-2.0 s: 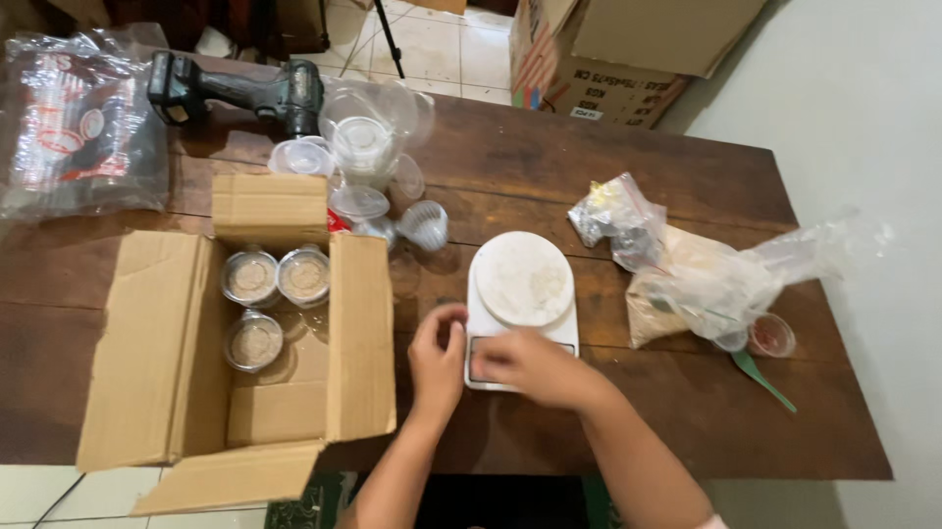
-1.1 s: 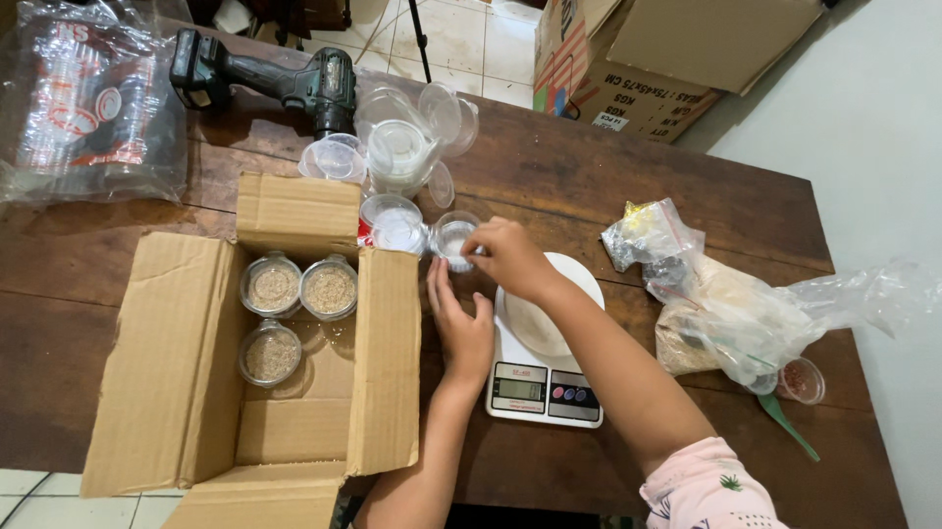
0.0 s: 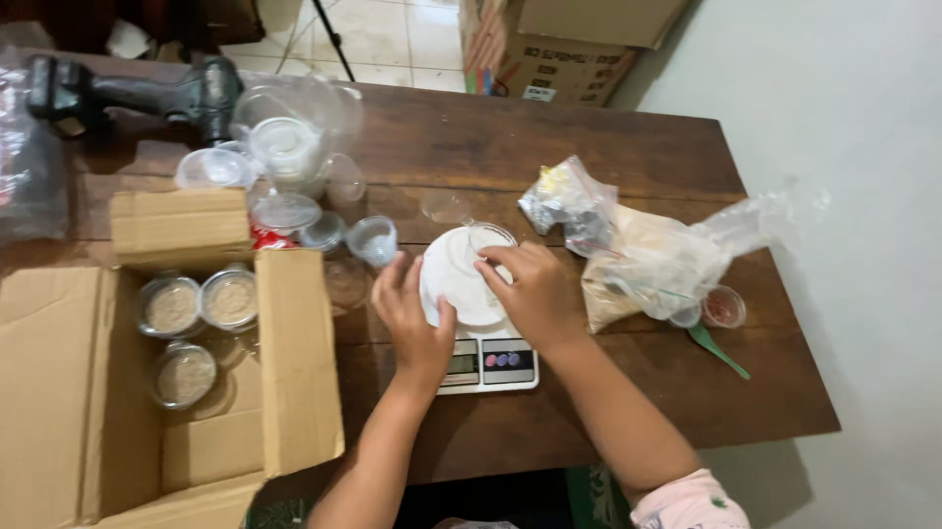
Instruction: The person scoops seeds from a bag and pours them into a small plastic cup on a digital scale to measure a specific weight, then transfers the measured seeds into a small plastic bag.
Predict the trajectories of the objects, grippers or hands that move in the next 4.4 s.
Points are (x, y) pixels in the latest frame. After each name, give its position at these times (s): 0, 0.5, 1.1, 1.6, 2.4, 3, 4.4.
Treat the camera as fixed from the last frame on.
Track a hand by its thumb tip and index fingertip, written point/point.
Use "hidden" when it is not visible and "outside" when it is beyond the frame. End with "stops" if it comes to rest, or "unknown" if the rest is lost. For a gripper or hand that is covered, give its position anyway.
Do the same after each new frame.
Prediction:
small clear plastic cup with hinged lid: (483, 253) (503, 275) (494, 278) (497, 275) (498, 277) (497, 276) (529, 287)
left hand: (440, 300)/(418, 258) (482, 285)/(478, 249) (500, 299)/(485, 249) (500, 297)/(481, 248) (499, 299)/(482, 251) (499, 299)/(480, 252) (535, 311)/(516, 257)
right hand: (476, 264)/(475, 257) (484, 293)/(480, 289) (656, 339)/(651, 333) (690, 295)/(689, 284) (682, 295)/(675, 292) (675, 302)/(669, 295) (715, 309)/(711, 302)

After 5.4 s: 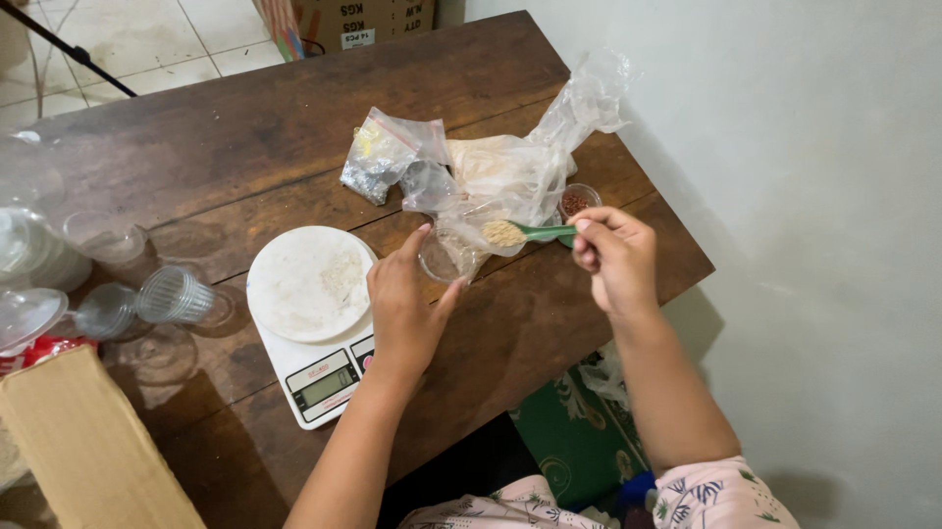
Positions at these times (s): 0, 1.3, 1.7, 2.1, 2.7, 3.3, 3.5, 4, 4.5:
small clear plastic cup with hinged lid: (443, 256) (316, 282) stops
green plastic spoon: (533, 232) (313, 267) (292, 263) (302, 272) (292, 265) (292, 270) (286, 274) (326, 253) (567, 215)
left hand: (463, 284)/(423, 229) (326, 305)/(258, 256) (326, 301)/(259, 257) (328, 300)/(256, 257) (319, 302)/(253, 258) (318, 305)/(250, 260) (316, 304)/(248, 259) (297, 309)/(238, 280) (432, 300)/(419, 263)
right hand: (579, 222)/(572, 217) (332, 247)/(325, 238) (315, 258)/(303, 260) (327, 261)/(321, 265) (325, 263)/(310, 270) (328, 264)/(306, 279) (313, 270)/(297, 280) (371, 251)/(361, 248) (620, 199)/(618, 198)

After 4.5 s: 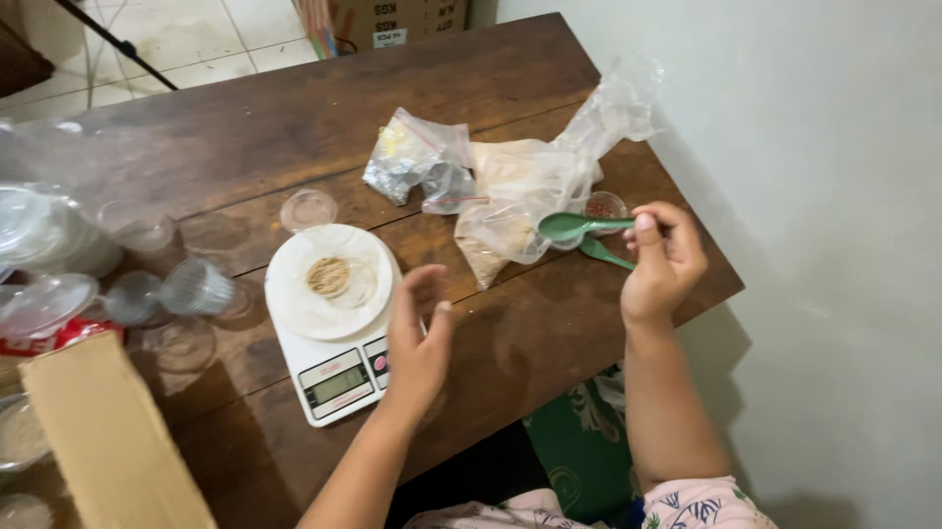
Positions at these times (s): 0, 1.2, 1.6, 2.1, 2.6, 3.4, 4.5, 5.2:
green plastic spoon: (587, 225) (532, 230) (543, 226) (542, 224) (561, 229) (568, 233) (322, 266) (318, 265)
left hand: (444, 305)/(433, 268) (489, 292)/(474, 255) (491, 294)/(476, 256) (489, 295)/(473, 256) (489, 302)/(475, 262) (420, 324)/(408, 281) (321, 306)/(259, 270) (324, 310)/(262, 269)
right hand: (645, 211)/(642, 210) (550, 225)/(541, 223) (570, 220)/(566, 217) (567, 218)/(563, 215) (594, 224)/(592, 220) (614, 220)/(610, 214) (345, 249)/(338, 251) (345, 257)/(335, 263)

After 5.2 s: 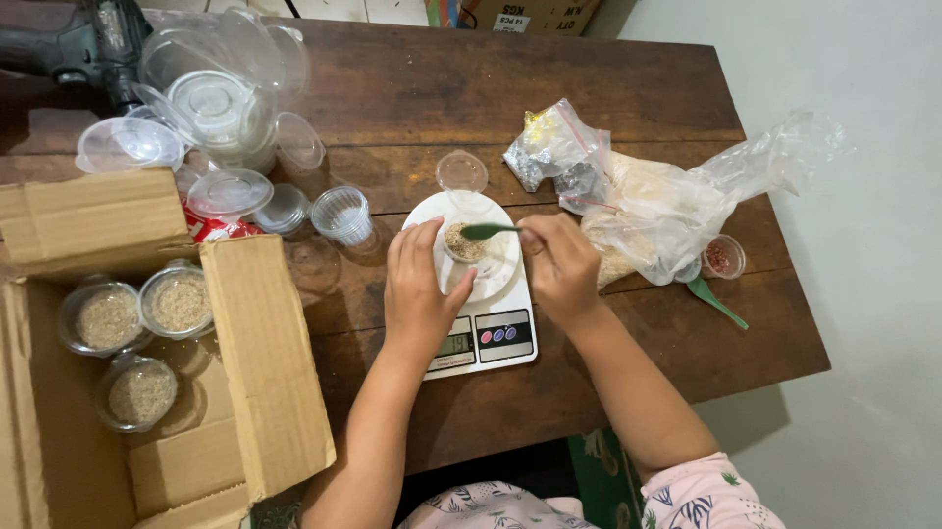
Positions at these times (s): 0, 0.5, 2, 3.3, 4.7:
green plastic spoon: (497, 229) (494, 226) (504, 239) (678, 248) (661, 246)
left hand: (469, 272)/(438, 218) (472, 273)/(439, 219) (478, 286)/(437, 239) (620, 288)/(603, 246) (630, 290)/(615, 245)
right hand: (527, 230)/(514, 232) (523, 228)/(507, 234) (530, 253)/(511, 250) (697, 247)/(693, 242) (682, 250)/(677, 244)

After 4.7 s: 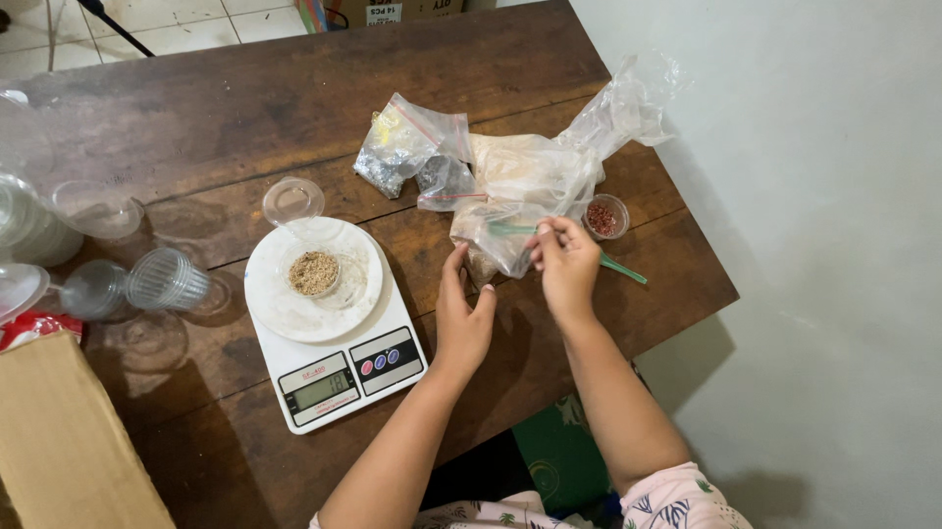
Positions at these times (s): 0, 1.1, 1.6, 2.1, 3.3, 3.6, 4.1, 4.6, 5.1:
green plastic spoon: (521, 229) (598, 250) (482, 256) (340, 256) (288, 269) (290, 287) (311, 261) (620, 238) (559, 232)
left hand: (488, 287)/(465, 243) (488, 322)/(464, 267) (281, 336)/(243, 304) (268, 329)/(234, 294) (268, 332)/(235, 296) (268, 333)/(236, 296) (266, 332)/(231, 297) (371, 345)/(362, 312) (506, 310)/(492, 267)
right hand: (542, 228)/(535, 223) (640, 249)/(637, 241) (529, 244)/(526, 238) (376, 242)/(367, 241) (322, 280)/(306, 281) (326, 294)/(310, 295) (355, 271)/(336, 276) (687, 240)/(682, 243) (579, 230)/(571, 231)

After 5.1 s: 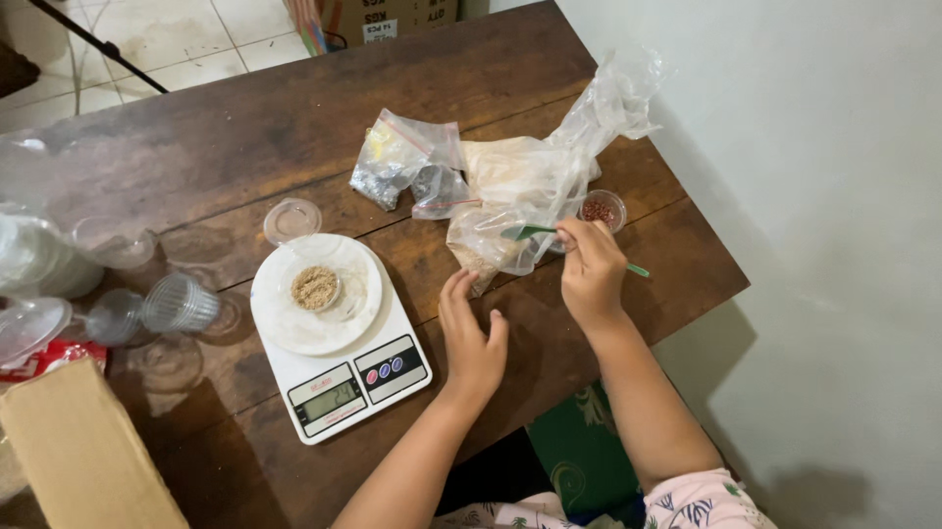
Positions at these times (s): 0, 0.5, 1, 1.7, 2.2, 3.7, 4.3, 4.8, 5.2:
green plastic spoon: (542, 231) (514, 233) (509, 238) (513, 235) (529, 233) (485, 261) (331, 278) (303, 290) (302, 276)
left hand: (497, 312)/(478, 270) (501, 322)/(491, 284) (501, 324)/(490, 284) (497, 320)/(480, 273) (498, 321)/(483, 274) (295, 358)/(276, 331) (240, 352)/(215, 324) (240, 353)/(217, 325) unknown
right hand: (561, 227)/(553, 229) (526, 221)/(522, 226) (513, 235)/(506, 239) (535, 230)/(529, 228) (558, 227)/(554, 223) (534, 243)/(529, 236) (369, 257)/(361, 255) (330, 279)/(321, 282) (336, 282)/(326, 284)

